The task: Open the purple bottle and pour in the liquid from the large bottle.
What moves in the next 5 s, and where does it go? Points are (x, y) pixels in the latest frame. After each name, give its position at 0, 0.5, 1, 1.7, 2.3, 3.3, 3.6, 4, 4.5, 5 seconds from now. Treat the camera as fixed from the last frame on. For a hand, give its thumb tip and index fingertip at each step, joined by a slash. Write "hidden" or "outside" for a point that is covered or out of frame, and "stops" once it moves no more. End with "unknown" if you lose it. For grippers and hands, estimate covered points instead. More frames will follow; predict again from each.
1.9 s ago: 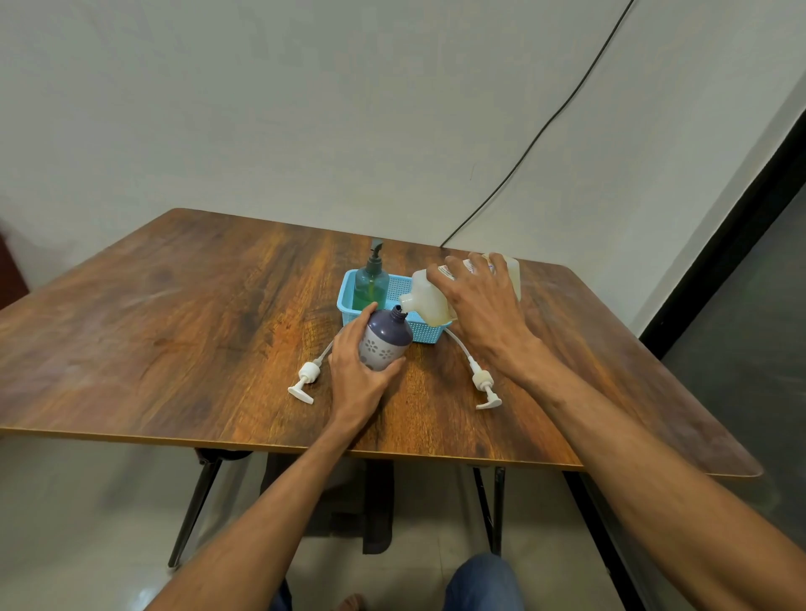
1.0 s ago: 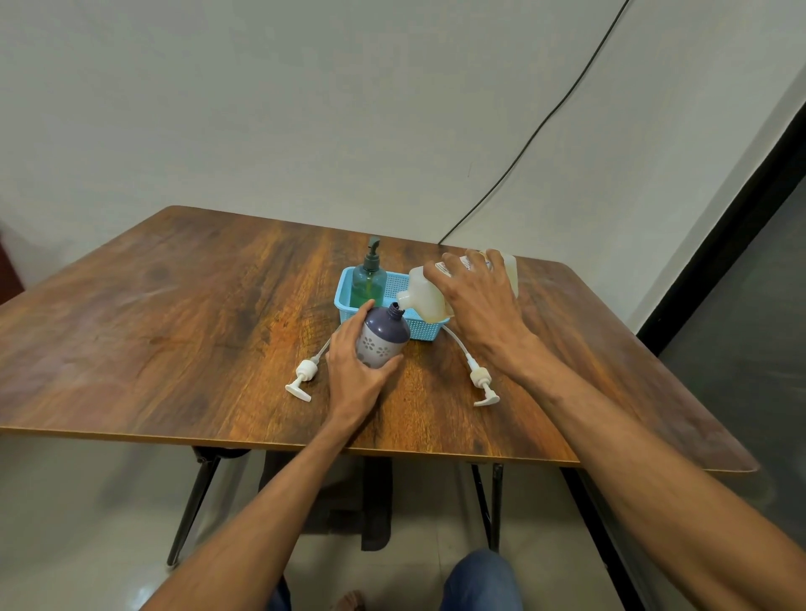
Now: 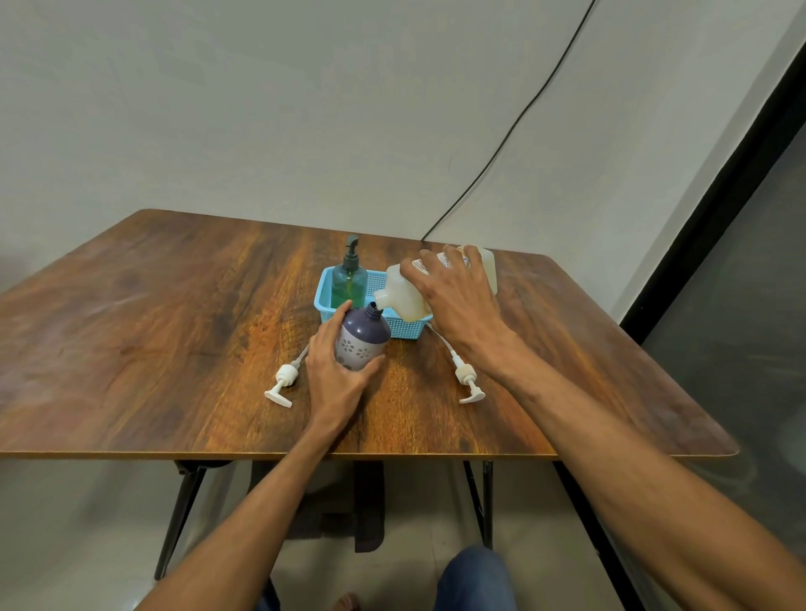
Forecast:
large translucent white bottle: (437, 283) (439, 283) (439, 280) (439, 279) (438, 274) (438, 269) (437, 269) (437, 269) (439, 283) (424, 306)
right hand: (435, 312)/(412, 263) (437, 307)/(415, 263) (433, 302)/(413, 260) (433, 299)/(412, 259) (431, 294)/(411, 258) (432, 295)/(409, 257) (432, 292)/(408, 255) (431, 290)/(409, 255) (433, 313)/(412, 263) (411, 341)/(430, 292)

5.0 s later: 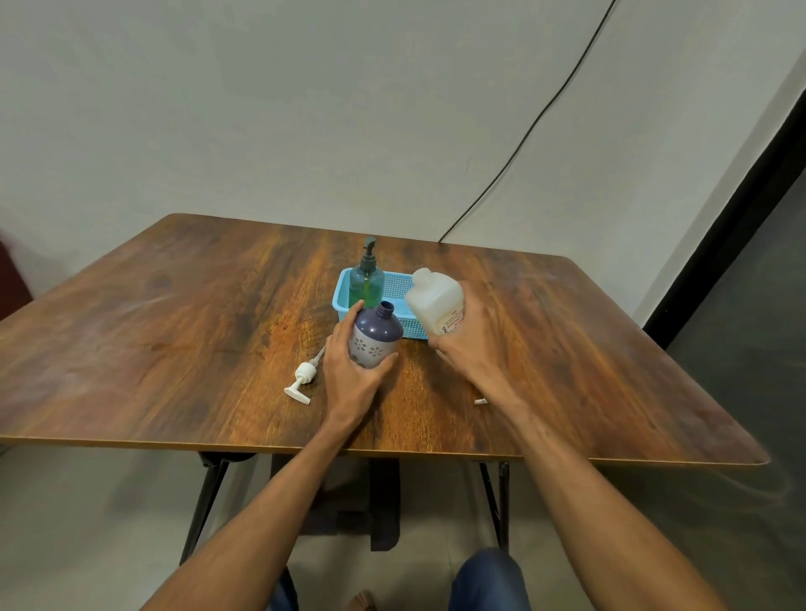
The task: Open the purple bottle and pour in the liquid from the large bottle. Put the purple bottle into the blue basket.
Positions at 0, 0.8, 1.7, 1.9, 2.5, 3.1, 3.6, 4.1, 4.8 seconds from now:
large translucent white bottle: (440, 306) (446, 342) stops
white pump head with tube: (306, 373) (306, 373) (308, 371) (304, 370) (293, 321) (330, 244) (336, 233) (363, 274) (368, 299)
left hand: (399, 354)/(358, 307) (393, 356)/(342, 308) (326, 377)/(306, 355) (314, 372)/(307, 358) (306, 324)/(296, 310) (344, 250)/(335, 242) (351, 239)/(343, 228) (371, 280)/(366, 272) (375, 307)/(369, 308)
right hand: (426, 340)/(445, 292) (415, 359)/(462, 322) (343, 372)/(389, 330) (339, 369)/(384, 330) stops

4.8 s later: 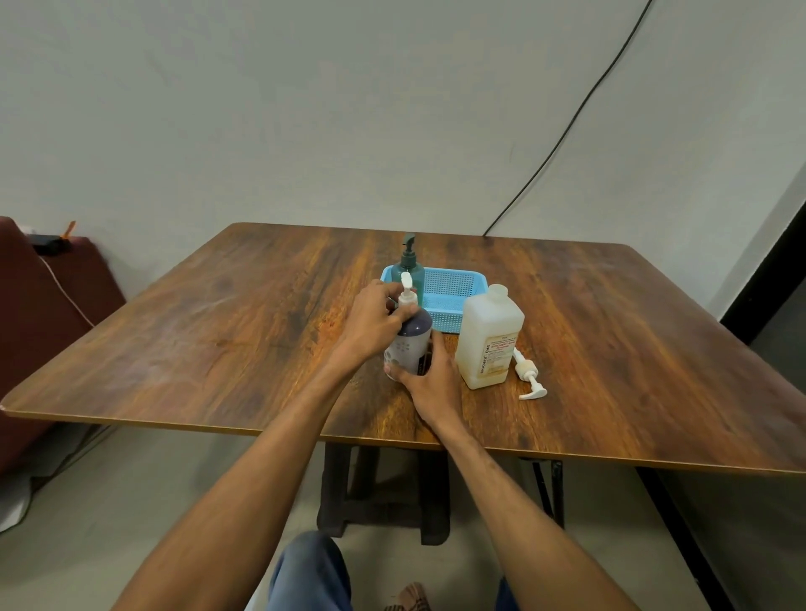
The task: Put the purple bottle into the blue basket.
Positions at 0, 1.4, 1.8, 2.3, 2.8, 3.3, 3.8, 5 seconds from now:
purple bottle: (409, 341) (410, 340) (410, 340) (410, 341) (409, 341) (409, 340) (407, 338) (450, 269)
white pump head with tube: (407, 295) (409, 296) (407, 296) (408, 296) (407, 297) (407, 299) (408, 298) (455, 229)
left hand: (414, 303)/(408, 303) (417, 303)/(405, 289) (421, 305)/(405, 293) (417, 302)/(404, 290) (419, 305)/(403, 293) (420, 310)/(403, 286) (426, 316)/(405, 290) (465, 279)/(441, 241)

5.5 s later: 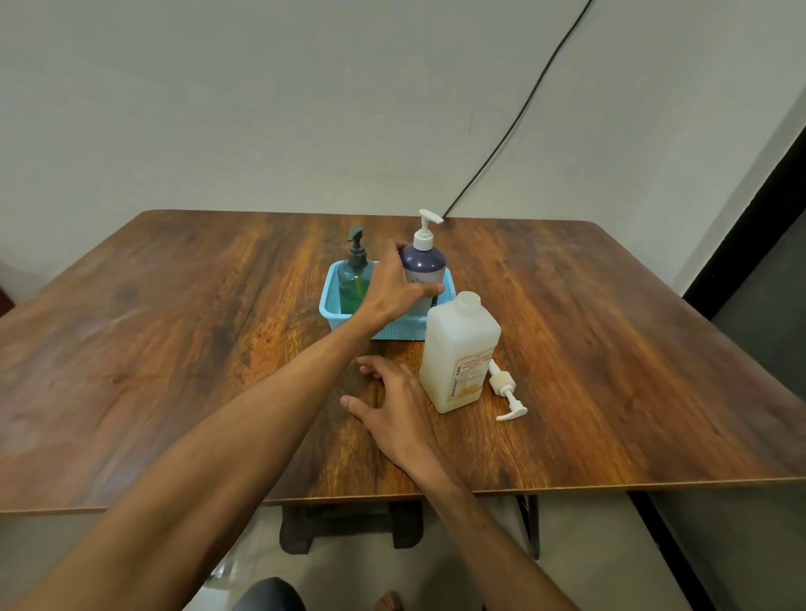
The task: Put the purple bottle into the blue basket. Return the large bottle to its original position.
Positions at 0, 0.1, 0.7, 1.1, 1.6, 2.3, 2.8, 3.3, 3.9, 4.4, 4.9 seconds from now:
purple bottle: (422, 278) (423, 282) (422, 287) (421, 290) (421, 290) (421, 290) (422, 251) (417, 238) (416, 231) stops
white pump head with tube: (424, 236) (424, 241) (423, 249) (424, 250) (424, 250) (424, 250) (427, 214) (421, 208) stops
blue plastic basket: (388, 312) (388, 312) (388, 312) (388, 312) (388, 312) (388, 302) (394, 266) (394, 255) (388, 250) stops
green pump bottle: (354, 282) (354, 282) (354, 282) (354, 282) (354, 282) (354, 282) (367, 241) (369, 234) stops
left hand: (440, 291)/(409, 252) (441, 295)/(410, 260) (431, 300)/(402, 262) (392, 302)/(378, 277) (341, 259)/(331, 248) (329, 297)/(327, 295) (337, 262)/(335, 260) (341, 251)/(341, 251) (346, 238)/(332, 233) (381, 276)/(366, 249) (472, 391)/(435, 311)
right hand: (345, 395)/(359, 356) (345, 396)/(360, 358) (345, 394)/(358, 367) (355, 377)/(362, 349) (454, 235)/(460, 231) (441, 305)/(450, 296) (445, 270)/(448, 265) (443, 259)/(443, 257) (442, 246)/(451, 240) (478, 272)/(484, 260) (485, 380)/(505, 353)

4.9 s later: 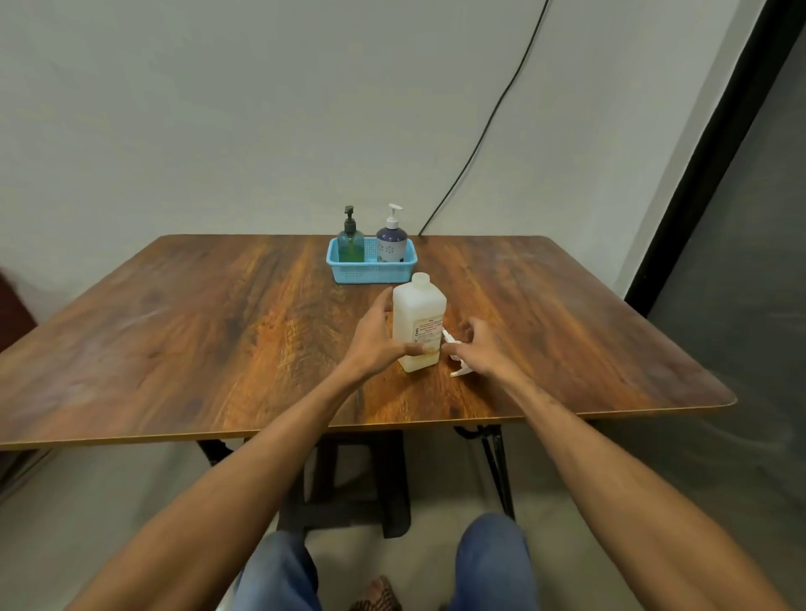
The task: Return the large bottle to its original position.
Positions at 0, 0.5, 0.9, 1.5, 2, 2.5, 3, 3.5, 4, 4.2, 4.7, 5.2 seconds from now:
large translucent white bottle: (418, 322) (412, 318) (385, 298) (347, 291) (344, 294) stops
white pump head with cream collar: (456, 352) (473, 317) (479, 244) (428, 210) (365, 253) (355, 256) (348, 258) stops
left hand: (427, 348)/(399, 291) (418, 332)/(391, 289) (389, 316)/(366, 272) (351, 310)/(331, 266) (347, 313)/(327, 270) (347, 312)/(323, 271) stops
right hand: (441, 347)/(458, 328) (467, 325)/(473, 317) (478, 255)/(479, 240) (422, 221)/(426, 205) (362, 265)/(367, 246) (349, 270)/(355, 254) (333, 272)/(352, 256) (331, 275)/(349, 249) (333, 270)/(352, 250) (333, 270)/(351, 250) (328, 269)/(347, 255) (324, 269)/(353, 257)

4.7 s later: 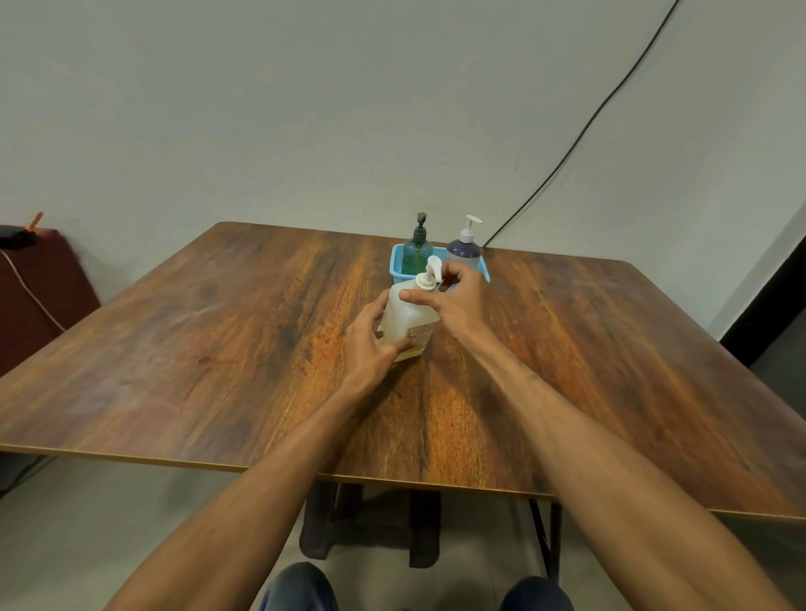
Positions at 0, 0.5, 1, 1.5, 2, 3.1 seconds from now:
large translucent white bottle: (411, 319) (410, 322) (414, 321) (425, 317) (453, 224) (629, 235)
white pump head with cream collar: (426, 280) (427, 279) (428, 276) (428, 269) (456, 182) (628, 219)
left hand: (415, 339)/(389, 293) (420, 338)/(389, 291) (422, 338)/(392, 289) (429, 332)/(408, 285) (452, 232)/(434, 196) (626, 252)/(614, 227)
right hand: (404, 289)/(427, 276) (400, 290)/(432, 278) (410, 288)/(424, 271) (423, 335)/(433, 281) (454, 239)/(465, 203) (636, 240)/(637, 216)

